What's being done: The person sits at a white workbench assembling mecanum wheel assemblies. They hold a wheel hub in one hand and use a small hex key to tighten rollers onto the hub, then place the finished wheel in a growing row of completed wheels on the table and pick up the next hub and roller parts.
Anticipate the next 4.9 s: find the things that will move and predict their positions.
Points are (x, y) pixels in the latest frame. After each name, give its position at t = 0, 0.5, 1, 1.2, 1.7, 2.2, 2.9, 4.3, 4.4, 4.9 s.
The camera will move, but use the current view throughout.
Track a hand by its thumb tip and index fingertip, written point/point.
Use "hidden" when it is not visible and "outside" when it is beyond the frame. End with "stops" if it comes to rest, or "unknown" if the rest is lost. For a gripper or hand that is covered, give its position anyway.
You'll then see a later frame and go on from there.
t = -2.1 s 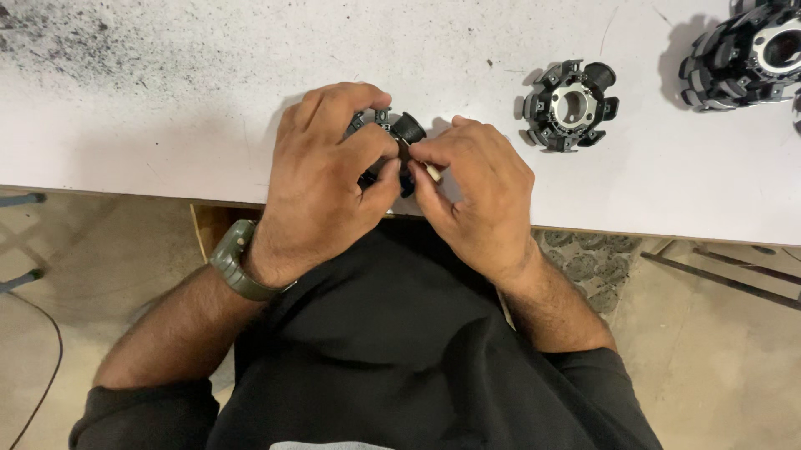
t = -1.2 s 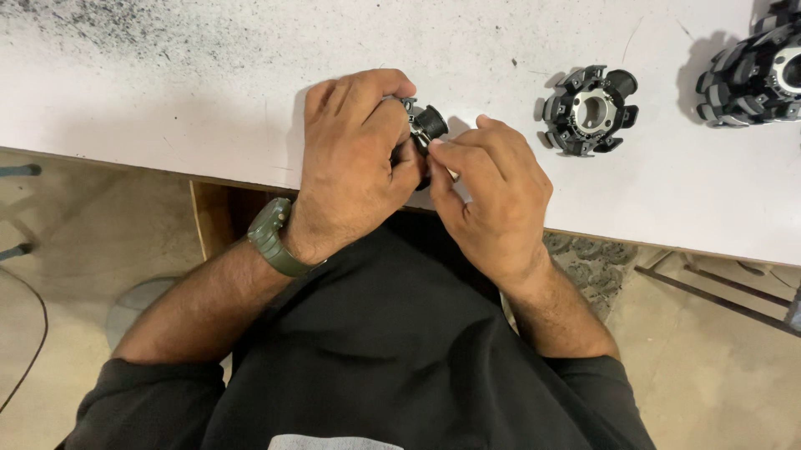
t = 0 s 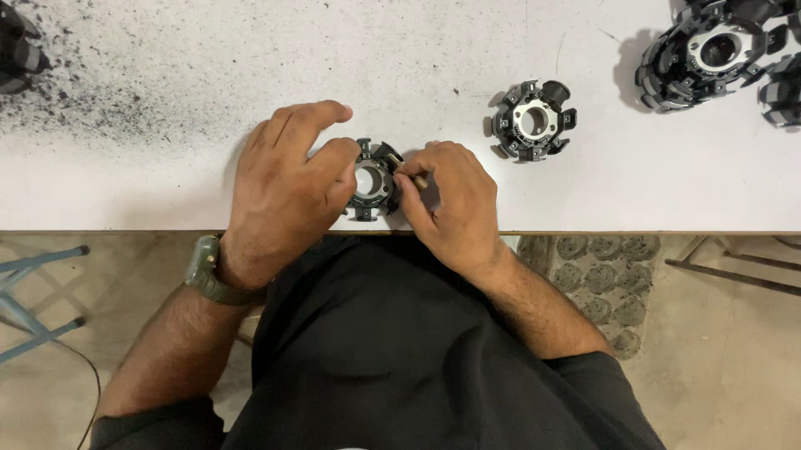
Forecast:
small blade with taped handle: (411, 174) (401, 191) (403, 194) (396, 194) (387, 182) (518, 145) (436, 186) (411, 193) stops
black spoked hub with metal center: (367, 180) (382, 189) (382, 191) (383, 190) (387, 189) (502, 143) (529, 118) stops
black spoked hub with metal center: hidden (255, 47) (255, 47) (255, 47) (255, 47) (267, 44) (374, 186) stops
left hand: (346, 161)/(348, 153) (362, 177)/(360, 163) (352, 189)/(354, 174) (356, 190)/(356, 175) (356, 187)/(358, 173) (315, 77)/outside (374, 188)/(361, 174) (382, 190)/(372, 187) stops
right hand: (399, 178)/(410, 170) (393, 194)/(400, 186) (389, 194)/(395, 186) (389, 195)/(394, 188) (390, 190)/(395, 189) (509, 144)/(522, 143) (434, 194)/(446, 181) (406, 195)/(409, 184) stops

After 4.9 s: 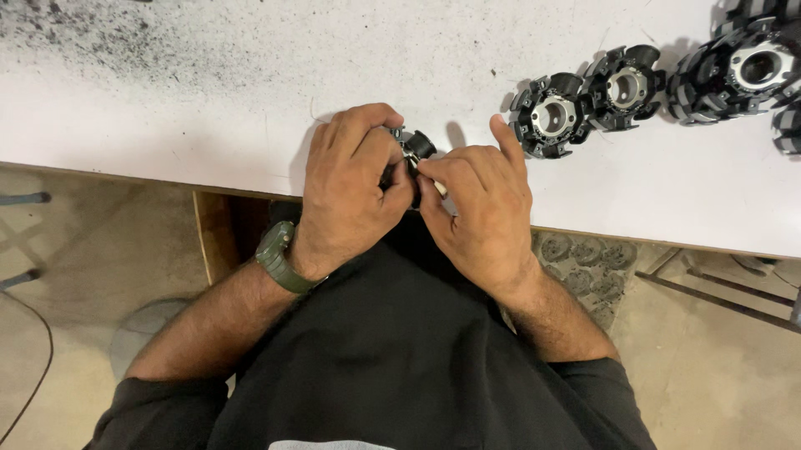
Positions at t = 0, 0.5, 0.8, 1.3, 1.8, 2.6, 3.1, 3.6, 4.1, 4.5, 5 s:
small blade with taped handle: (431, 179) (444, 175) (440, 173) (432, 162) (420, 192) (411, 186) (465, 175) (530, 120) (524, 130) (461, 162) (442, 164)
black spoked hub with metal center: (396, 167) (393, 170) (396, 174) (400, 177) (400, 187) (401, 183) (443, 168) (508, 116) stops
black spoked hub with metal center: hidden hidden hidden hidden hidden hidden hidden outside (403, 134) (403, 140) (404, 146)
left hand: (400, 162)/(394, 160) (383, 150)/(381, 139) (384, 182)/(390, 163) (399, 172)/(403, 155) (382, 173)/(380, 163) (370, 179)/(373, 166) (389, 135)/(391, 101) unknown
right hand: (427, 180)/(429, 170) (434, 171)/(441, 161) (428, 167)/(433, 159) (425, 170)/(434, 160) (410, 193)/(420, 186) (407, 190)/(416, 188) (454, 172)/(462, 165) (520, 122)/(535, 114) (519, 136)/(533, 127) (456, 168)/(470, 158) (432, 171)/(443, 155)

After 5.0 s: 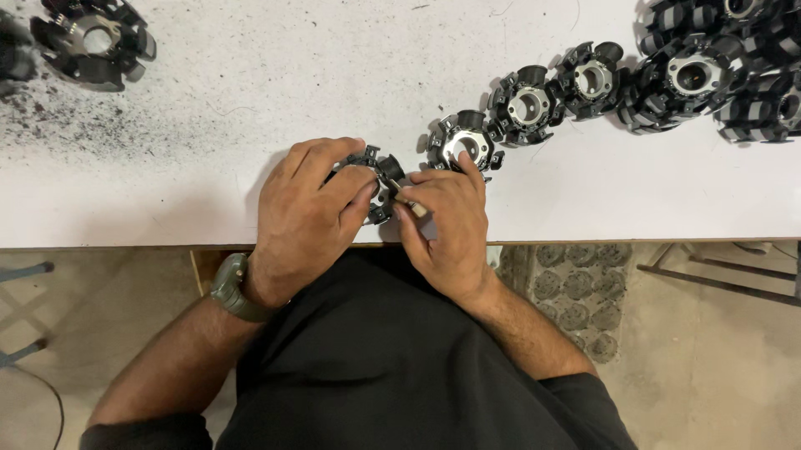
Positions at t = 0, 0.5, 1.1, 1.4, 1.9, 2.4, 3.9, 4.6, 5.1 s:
small blade with taped handle: (407, 199) (403, 198) (409, 196) (405, 197) (401, 197) (412, 192) (399, 204) (454, 129) (412, 201)
black spoked hub with metal center: (368, 186) (366, 189) (369, 188) (368, 188) (363, 190) (366, 192) (377, 200) (378, 112) (378, 112)
black spoked hub with metal center: (96, 39) (96, 39) (96, 39) (96, 39) (96, 39) (96, 39) (96, 39) (140, 41) (299, 205)
left hand: (368, 192)/(368, 174) (368, 192)/(366, 182) (371, 187)/(364, 184) (372, 188)/(365, 185) (368, 188)/(361, 182) (366, 184)/(357, 161) (349, 195)/(351, 181) (202, 75)/(134, 12) (344, 235)/(325, 119)
right hand: (400, 206)/(405, 191) (398, 200)/(399, 188) (400, 198)/(405, 187) (398, 201)/(400, 188) (401, 199)/(397, 187) (405, 193)/(410, 183) (389, 202)/(393, 195) (439, 132)/(442, 124) (408, 207)/(415, 199)

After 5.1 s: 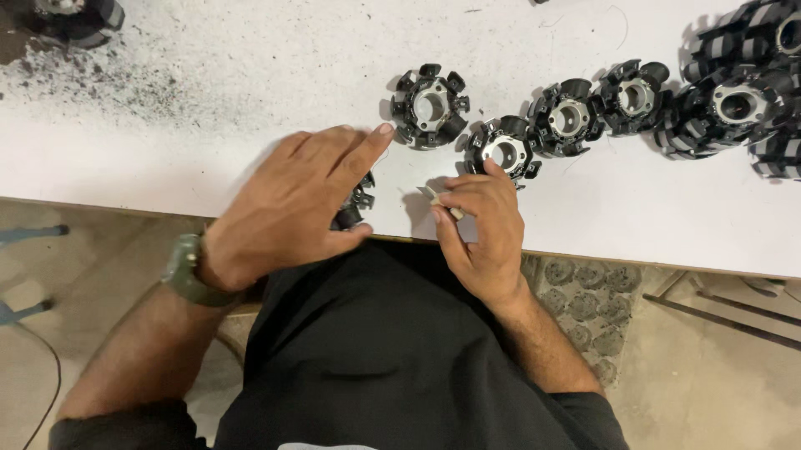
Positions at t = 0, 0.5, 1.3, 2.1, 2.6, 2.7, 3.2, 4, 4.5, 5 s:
small blade with taped handle: (442, 202) (460, 197) (428, 219) (422, 217) (421, 213) (421, 216) (436, 207) (417, 215) stops
black spoked hub with metal center: (335, 194) (351, 176) (387, 202) (390, 202) (387, 202) (386, 203) (385, 207) (395, 209) stops
left hand: (369, 229)/(370, 112) (345, 216)/(377, 106) (389, 210)/(385, 195) (397, 206)/(392, 198) (390, 204)/(384, 204) (390, 205)/(383, 204) (377, 194)/(368, 171) (381, 196)/(378, 184) (373, 200)/(373, 189) (376, 203)/(374, 194)
right hand: (437, 208)/(446, 200) (454, 203)/(466, 194) (422, 223)/(432, 215) (415, 216)/(421, 206) (415, 214)/(421, 205) (414, 212)/(418, 205) (426, 207)/(435, 199) (409, 217)/(416, 208) (408, 212)/(413, 205) (408, 219)/(414, 212)

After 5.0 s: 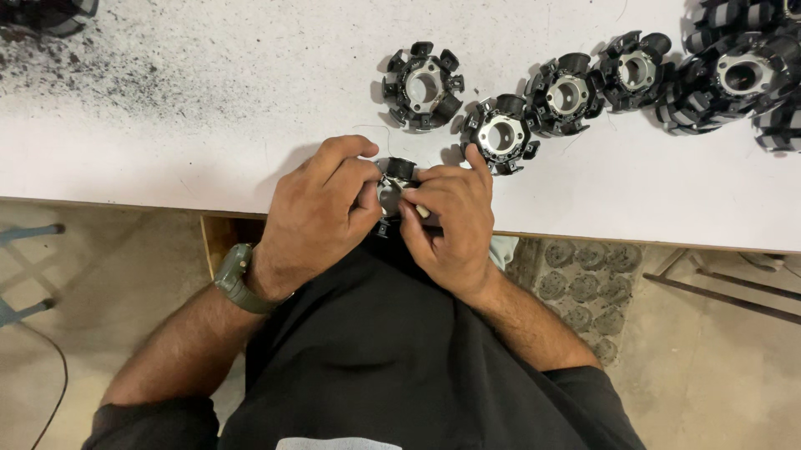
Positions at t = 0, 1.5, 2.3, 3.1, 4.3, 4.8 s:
small blade with taped handle: (413, 202) (463, 185) (452, 183) (434, 216) (424, 214) (430, 217)
black spoked hub with metal center: (392, 196) (439, 187) (449, 107) stops
black spoked hub with metal center: (44, 4) (44, 4) (294, 138) (388, 202) (391, 208) (395, 203)
left hand: (373, 188)/(370, 177) (171, 70)/(141, 59) (316, 184)/(300, 66) (391, 214)/(389, 188) (398, 216)/(398, 204) (394, 204)/(390, 200)
right hand: (405, 203)/(411, 195) (452, 183)/(460, 180) (453, 188)/(464, 179) (429, 217)/(439, 210) (421, 214)/(426, 207) (421, 217)/(430, 208)

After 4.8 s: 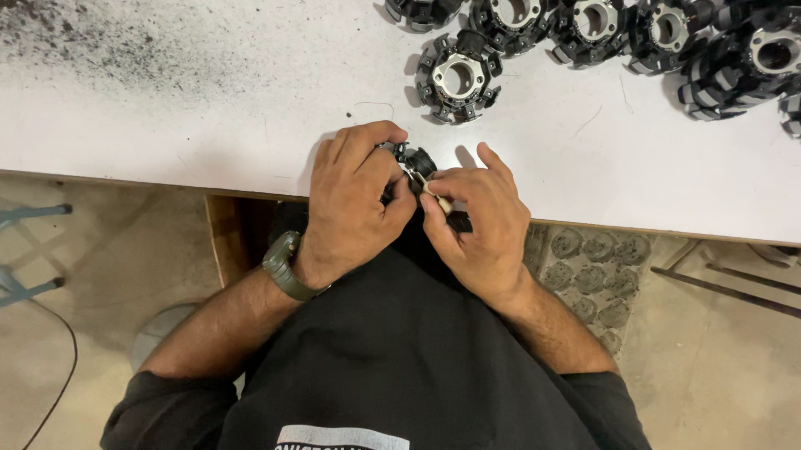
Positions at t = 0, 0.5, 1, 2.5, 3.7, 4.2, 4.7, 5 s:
small blade with taped handle: (436, 196) (435, 198) (464, 190) (420, 184) (534, 166) (539, 163) stops
black spoked hub with metal center: (458, 76) (458, 76) (458, 76) (458, 76) (458, 76) (458, 76) (644, 144) (607, 24)
black spoked hub with metal center: (399, 181) (398, 183) (400, 183) (395, 184) (404, 180) (335, 61) (329, 90) outside
left hand: (399, 183)/(394, 177) (396, 178)/(392, 159) (392, 169)/(396, 156) (380, 173)/(385, 157) (421, 206)/(385, 126) (375, 115)/outside (370, 126)/(334, 20) (445, 50)/outside
right hand: (426, 196)/(436, 186) (435, 197)/(439, 191) (459, 192)/(474, 188) (412, 187)/(421, 181) (522, 170)/(536, 163) (449, 146)/(478, 108) (734, 158)/(653, 99) (551, 64)/(599, 45)

